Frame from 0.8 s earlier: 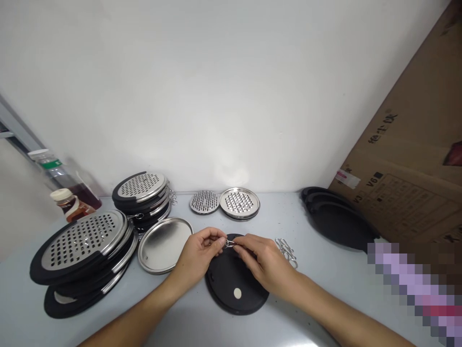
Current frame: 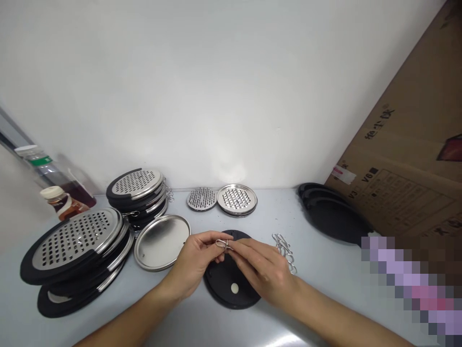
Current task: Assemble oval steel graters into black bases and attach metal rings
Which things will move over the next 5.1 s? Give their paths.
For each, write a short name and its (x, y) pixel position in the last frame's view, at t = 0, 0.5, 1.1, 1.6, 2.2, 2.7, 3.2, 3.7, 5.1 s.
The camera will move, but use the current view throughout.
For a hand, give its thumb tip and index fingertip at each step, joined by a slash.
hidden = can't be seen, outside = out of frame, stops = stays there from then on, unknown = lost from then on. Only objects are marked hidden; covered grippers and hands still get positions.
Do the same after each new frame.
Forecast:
metal ring clip: (223, 245) (225, 247) (228, 237) (234, 252) (237, 229) (235, 229) (234, 229) (235, 230) (240, 232)
left hand: (229, 243)/(232, 239) (226, 243)/(228, 244) (217, 230)/(220, 229) (226, 251)/(237, 249) (233, 226)/(236, 227) (228, 229)/(235, 227) (226, 231)/(234, 228) (226, 240)/(238, 230) (229, 240)/(242, 234)
right hand: (239, 255)/(229, 244) (238, 251)/(229, 249) (239, 241)/(235, 243) (230, 258)/(223, 238) (246, 231)/(239, 229) (245, 232)/(238, 231) (244, 234)/(235, 233) (244, 234)/(235, 236) (248, 236)/(240, 239)

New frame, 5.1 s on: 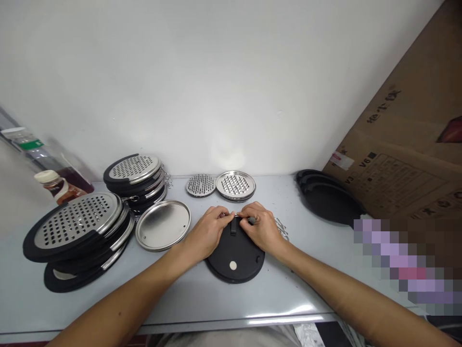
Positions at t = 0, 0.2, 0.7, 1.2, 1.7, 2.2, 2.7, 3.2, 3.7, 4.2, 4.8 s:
round steel grater with black base: (234, 249) (233, 248) (235, 250) (242, 241) (203, 220) (77, 214) (76, 215) (66, 213) stops
metal ring clip: (238, 215) (239, 215) (242, 215) (262, 208) (249, 220) (191, 211) (126, 202) stops
shallow steel tray: (163, 225) (163, 225) (163, 225) (163, 225) (163, 225) (163, 225) (163, 225) (162, 222) (161, 222) (226, 226) (234, 241)
left hand: (227, 222)/(240, 217) (225, 221)/(236, 209) (245, 305)/(252, 234) (230, 270)/(253, 227) (179, 191)/(181, 183) (42, 211)/(49, 204) (27, 209)/(27, 203) (193, 226)/(186, 229) (183, 224)/(181, 228) (227, 250)/(232, 260) (239, 252)/(239, 246)
right hand: (245, 219)/(238, 222) (247, 217)/(238, 214) (246, 215)/(245, 220) (256, 201)/(260, 209) (251, 203)/(253, 217) (245, 211)/(246, 224) (245, 213)/(247, 226) (245, 221)/(244, 227) (246, 220)/(244, 225) (252, 205)/(252, 219) (251, 217)/(245, 220)

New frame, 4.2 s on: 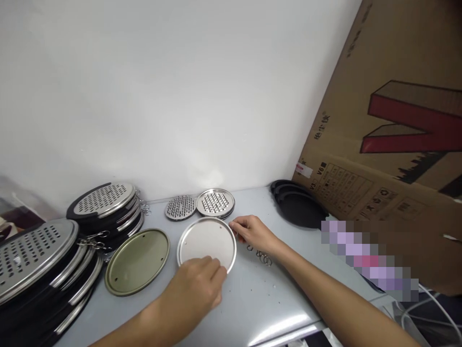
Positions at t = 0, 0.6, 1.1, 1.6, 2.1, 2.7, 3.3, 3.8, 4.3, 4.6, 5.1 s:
shallow steel tray: (206, 250) (216, 264) (211, 270) (210, 269) (209, 269) (208, 270) (210, 270) (208, 268) (206, 266) (206, 266) (210, 275)
flat perforated steel disc: (180, 206) (180, 206) (180, 206) (179, 208) (174, 218) (197, 265) (202, 272) (200, 269) (197, 265) (197, 265) (206, 276)
left hand: (207, 277)/(213, 288) (219, 277)/(220, 270) (180, 228)/(175, 210) (183, 219)/(176, 210) (179, 237)/(174, 224) (195, 293)/(196, 262) (201, 299)/(208, 257) (198, 292)/(209, 248) (197, 286)/(206, 238) (196, 286)/(206, 240) (198, 258)/(203, 232)
right hand: (230, 224)/(232, 238) (231, 236)/(226, 239) (226, 241)/(222, 242) (226, 239)/(222, 241) (228, 236)/(223, 238) (225, 232)/(223, 238) (227, 241)/(222, 241) (228, 242)/(221, 244) (228, 242)/(220, 242) (227, 242)/(221, 243) (232, 235)/(228, 243)

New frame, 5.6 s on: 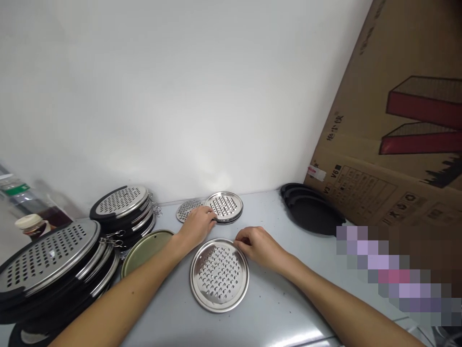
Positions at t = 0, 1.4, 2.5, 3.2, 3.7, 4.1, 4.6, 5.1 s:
rimmed steel grater lid: (224, 205) (221, 258) (219, 270) stops
black plastic base: (315, 214) (315, 214) (315, 214) (315, 214) (315, 214) (315, 214) (312, 212) (316, 199)
left hand: (215, 221)/(218, 220) (195, 256)/(199, 239) (201, 272)/(204, 251) (202, 271)/(207, 251) (212, 277)/(219, 263) (214, 279)/(220, 264) (213, 304)/(219, 264) (211, 318)/(219, 265)
right hand: (239, 242)/(237, 249) (239, 243)/(236, 239) (237, 259)/(233, 247) (238, 260)/(228, 239) (236, 257)/(231, 239) (285, 195)/(282, 191) (307, 199)/(310, 194) (324, 191)/(315, 189)

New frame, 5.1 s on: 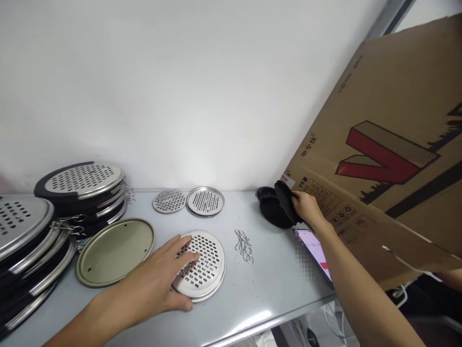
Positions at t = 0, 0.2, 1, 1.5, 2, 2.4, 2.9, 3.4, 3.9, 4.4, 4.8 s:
rimmed steel grater lid: (196, 263) (196, 263) (200, 255) (199, 264) (203, 261) (205, 261) (205, 260) (196, 263) (204, 227) hidden hidden
black plastic base: (287, 202) (271, 206) (231, 248) (218, 263) (213, 264) (211, 264) (210, 263) (200, 266) (206, 239) (199, 260) (204, 260)
left hand: (187, 307)/(199, 256) (187, 308)/(199, 255) (191, 295)/(199, 245) (191, 308)/(200, 252) (204, 309)/(210, 251) (211, 317)/(216, 250) (198, 310)/(213, 249) (180, 307)/(205, 250) (185, 240)/(188, 217) (186, 235)/(193, 227) (204, 271)/(205, 231)
right hand: (294, 196)/(287, 194) (277, 196)/(272, 191) (238, 222)/(237, 221) (236, 273)/(223, 239) (236, 281)/(216, 237) (233, 284)/(215, 238) (223, 299)/(212, 232) (202, 308)/(197, 245) (227, 238)/(222, 214) (214, 307)/(208, 231) (215, 311)/(206, 235)

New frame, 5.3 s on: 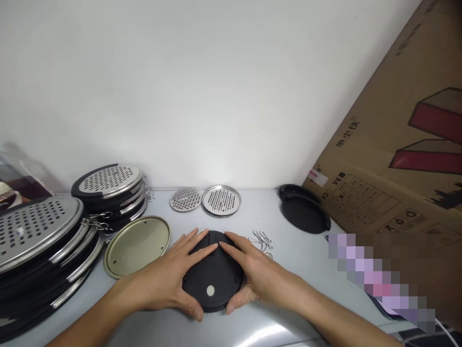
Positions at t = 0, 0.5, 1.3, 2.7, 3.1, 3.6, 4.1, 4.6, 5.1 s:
metal ring clip: hidden (255, 240) (266, 229) (207, 234) (207, 237) (206, 241) (208, 242) (208, 243) (211, 246)
right hand: (231, 318)/(220, 241) (258, 240)/(255, 241) (260, 209)/(260, 215) (213, 235)/(213, 235) (212, 241)/(211, 238) (216, 246)/(209, 247) (212, 248)/(206, 246) (219, 247)/(214, 251) (213, 253)/(211, 240)

